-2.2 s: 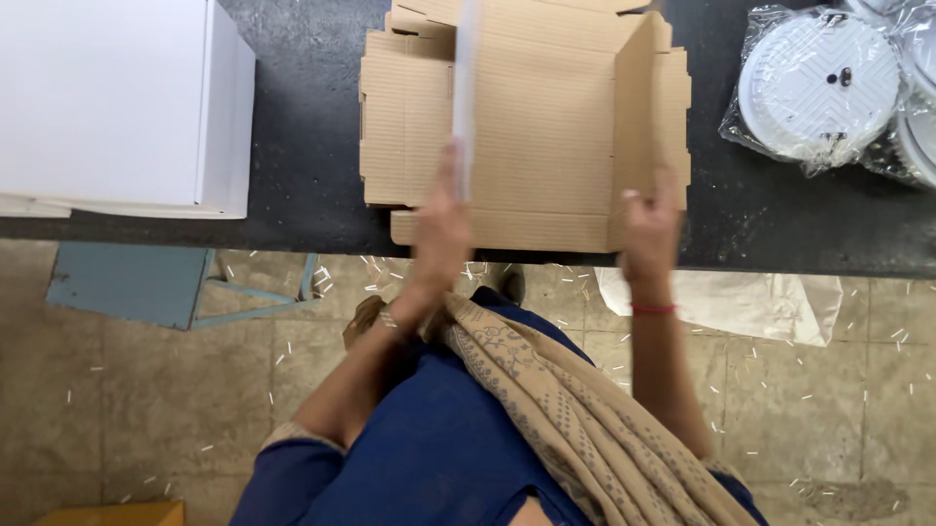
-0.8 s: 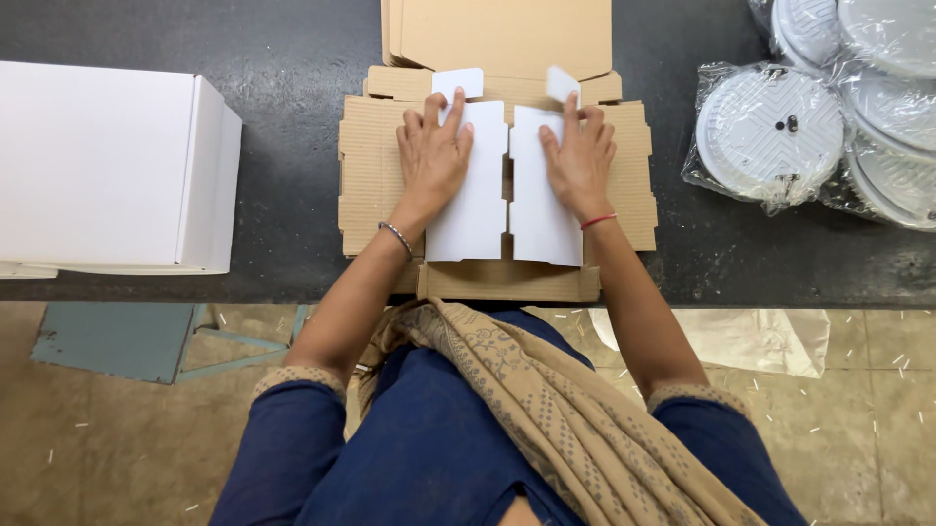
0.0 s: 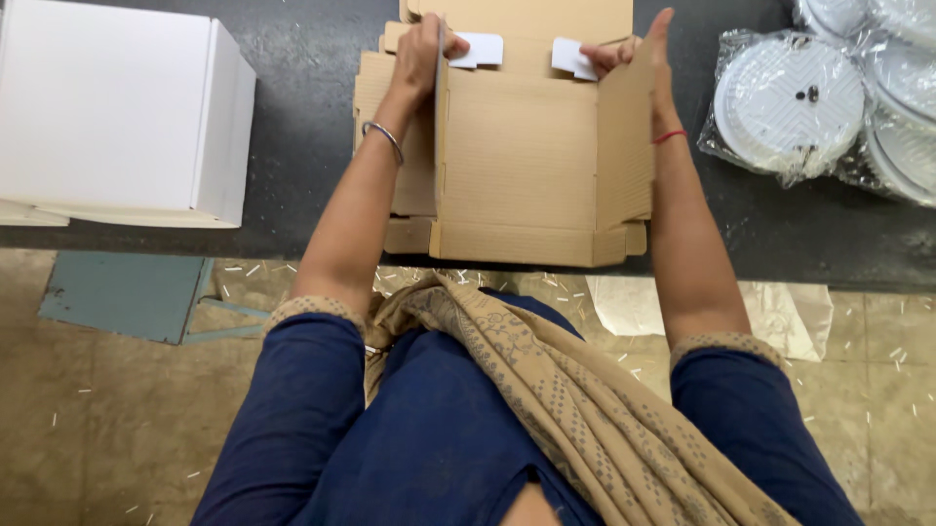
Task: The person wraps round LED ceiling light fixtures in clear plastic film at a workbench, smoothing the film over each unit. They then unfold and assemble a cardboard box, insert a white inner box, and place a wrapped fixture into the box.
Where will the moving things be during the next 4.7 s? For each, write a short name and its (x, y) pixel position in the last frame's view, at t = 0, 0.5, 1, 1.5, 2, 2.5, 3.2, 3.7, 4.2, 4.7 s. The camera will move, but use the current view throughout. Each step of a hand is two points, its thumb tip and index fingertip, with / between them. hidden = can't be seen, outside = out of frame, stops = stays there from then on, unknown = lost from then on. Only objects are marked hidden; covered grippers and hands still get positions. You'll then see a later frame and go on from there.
white and brown cardboard box: (519, 146) (522, 160) (523, 167) (527, 138) (525, 139) (535, 138) (539, 128) (571, 110) (565, 96) (500, 96)
left hand: outside/(460, 36) (433, 265)/(427, 242) (456, 248)/(453, 205) (367, 76)/(403, 76) (403, 12)/(447, 40) (463, 74)/(437, 48) (451, 94)/(433, 65) (547, 197)/(535, 162) (527, 163)/(510, 153) (421, 86)/(422, 49)
right hand: outside/(623, 38) (641, 271)/(620, 260) (521, 277)/(517, 238) (548, 218)/(533, 212) (544, 223)/(529, 216) (545, 222)/(531, 216) (507, 227)/(518, 202) (571, 191)/(564, 172) (547, 169)/(555, 173) (554, 190)/(547, 149)

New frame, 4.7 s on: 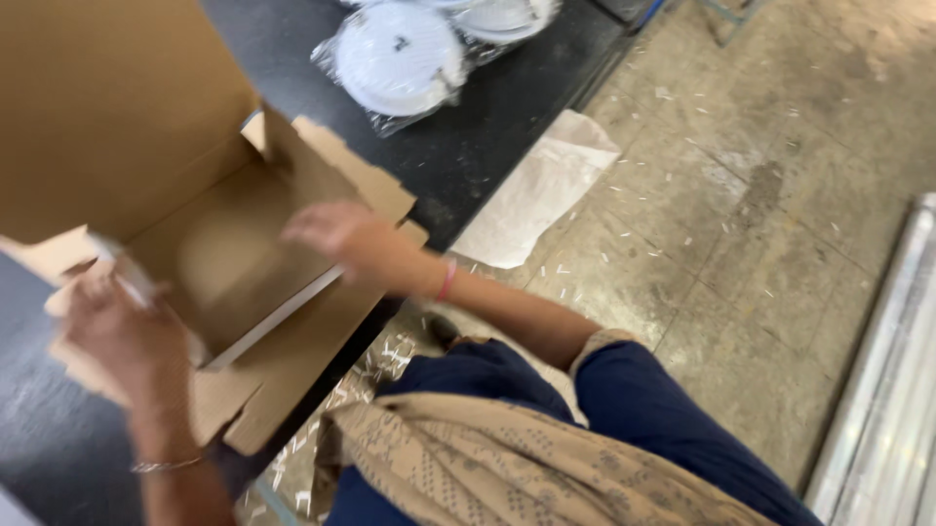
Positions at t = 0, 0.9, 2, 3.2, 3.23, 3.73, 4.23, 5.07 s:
white and brown cardboard box: (219, 241) (151, 284) (177, 266) (174, 281) (170, 280) (157, 321) (196, 326) (237, 283)
plastic-wrapped round LED light fixture: (398, 58) (398, 58) (398, 58) (398, 58) (398, 58) (398, 58) (377, 101) (205, 270)
left hand: (158, 296)/(122, 274) (243, 323)/(198, 325) (287, 301)/(273, 312) (260, 285)/(256, 302) (258, 286)/(253, 304) (305, 287)/(222, 272) (295, 323)/(299, 308) (177, 385)/(144, 380)
right hand: (332, 256)/(291, 239) (316, 221)/(265, 211) (305, 188)/(267, 224) (272, 282)/(261, 256) (270, 284)/(260, 258) (275, 216)/(257, 180) (434, 139)/(410, 120) (292, 281)/(251, 250)

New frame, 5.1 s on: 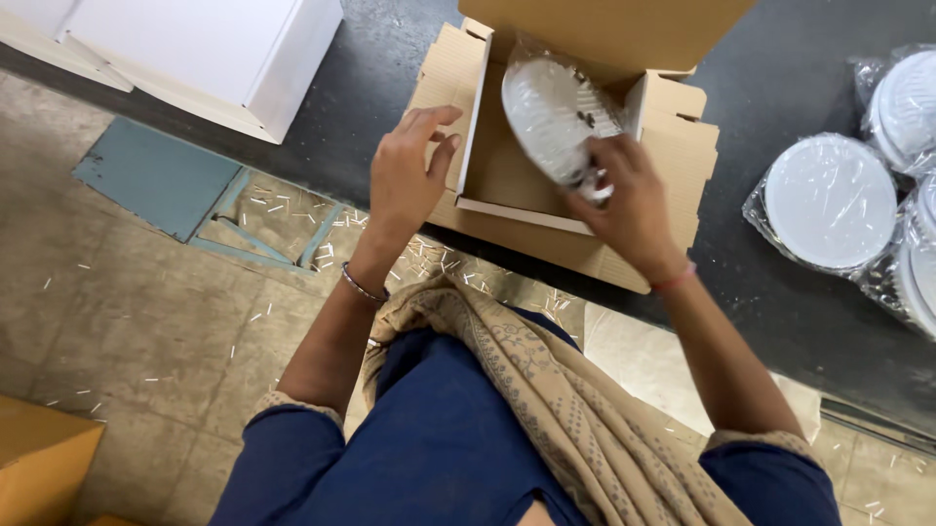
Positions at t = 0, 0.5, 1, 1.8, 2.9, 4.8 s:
white and brown cardboard box: (548, 146) (559, 127) (565, 130) (555, 140) (614, 26) (618, 39)
plastic-wrapped round LED light fixture: (560, 120) (555, 142) (555, 142) hidden hidden hidden
right hand: (563, 189)/(583, 146) (749, 14)/outside (717, 26)/outside (602, 264)/(625, 185) outside (690, 63)/(707, 77)

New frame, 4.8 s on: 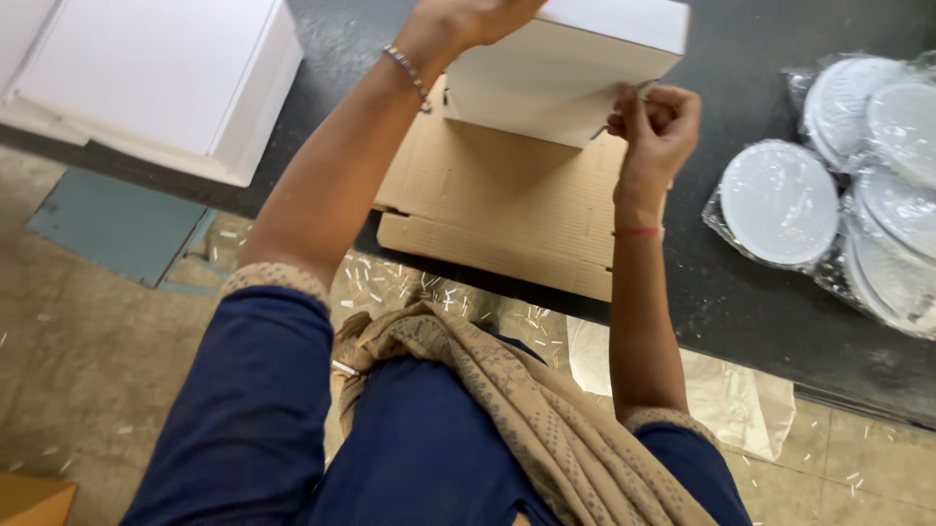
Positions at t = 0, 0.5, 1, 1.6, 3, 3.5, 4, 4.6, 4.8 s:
white and brown cardboard box: (563, 70) (577, 66) (531, 106) (467, 161) (153, 68) (177, 70) stops
white and brown cardboard box: (505, 190) (505, 190) (505, 190) (505, 190) (505, 190) (509, 165) (519, 171) (540, 173) (548, 172)
right hand: (628, 89)/(643, 100) (449, 110)/(466, 116) (527, 179)/(484, 194) (575, 188)/(553, 184) (284, 31)/outside (578, 187)/(613, 162) (647, 233)/(673, 222) (675, 225)/(680, 192) (684, 235)/(685, 208)

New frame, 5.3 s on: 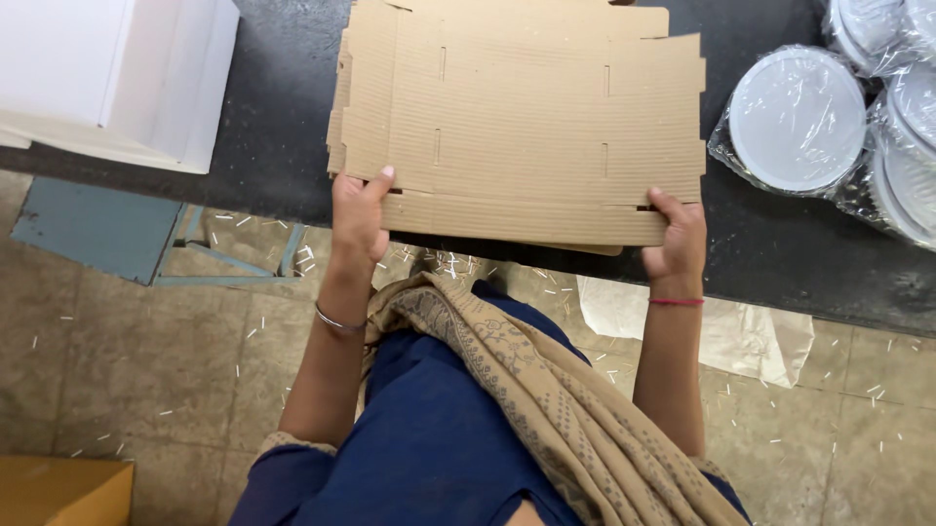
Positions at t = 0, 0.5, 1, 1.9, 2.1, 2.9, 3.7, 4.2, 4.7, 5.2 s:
white and brown cardboard box: (522, 117) (528, 127) (542, 110) (528, 121) (536, 118) (512, 144) (524, 133) (538, 99) (534, 109) (528, 116)
left hand: (392, 161)/(384, 136) (527, 205)/(506, 152) (444, 11)/(437, 28) (501, 53)/(495, 24) (497, 8)/(488, 10) (432, 255)/(423, 223) (443, 203)/(436, 160) (342, 6)/outside outside outside
right hand: (657, 189)/(664, 163) (517, 183)/(542, 146) (642, 30)/(617, 38) (546, 54)/(565, 32) (575, 8)/(572, 25) (614, 253)/(591, 255) (492, 259)/(483, 213) (519, 197)/(506, 191) (514, 203)/(500, 198) (516, 204)/(502, 197)

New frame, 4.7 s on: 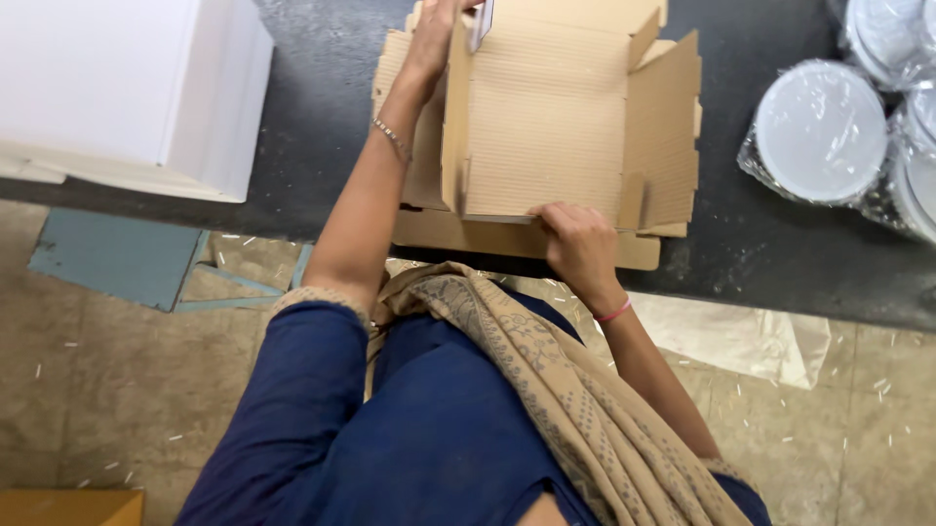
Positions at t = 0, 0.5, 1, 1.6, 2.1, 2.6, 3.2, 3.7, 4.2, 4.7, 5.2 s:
white and brown cardboard box: (548, 124) (542, 136) (567, 117) (566, 112) (591, 97) (593, 90) (568, 108) (541, 107) (546, 106) (538, 88) (528, 98)
left hand: outside (450, 16)/(461, 23) (497, 86)/(445, 46) (473, 82)/(419, 60) (574, 159)/(555, 140) (558, 157)/(542, 146) (567, 199)/(573, 168) (525, 176)/(497, 139) (558, 199)/(534, 187) (537, 154)/(521, 122) (554, 169)/(542, 159)
right hand: (549, 223)/(535, 218) (551, 223)/(536, 217) (576, 202)/(566, 205) (514, 201)/(515, 174) (583, 167)/(594, 165) (575, 164)/(592, 164) (734, 151)/(707, 102) (631, 188)/(632, 145) (637, 168)/(612, 159) (615, 140)/(589, 105) (576, 165)/(578, 140)

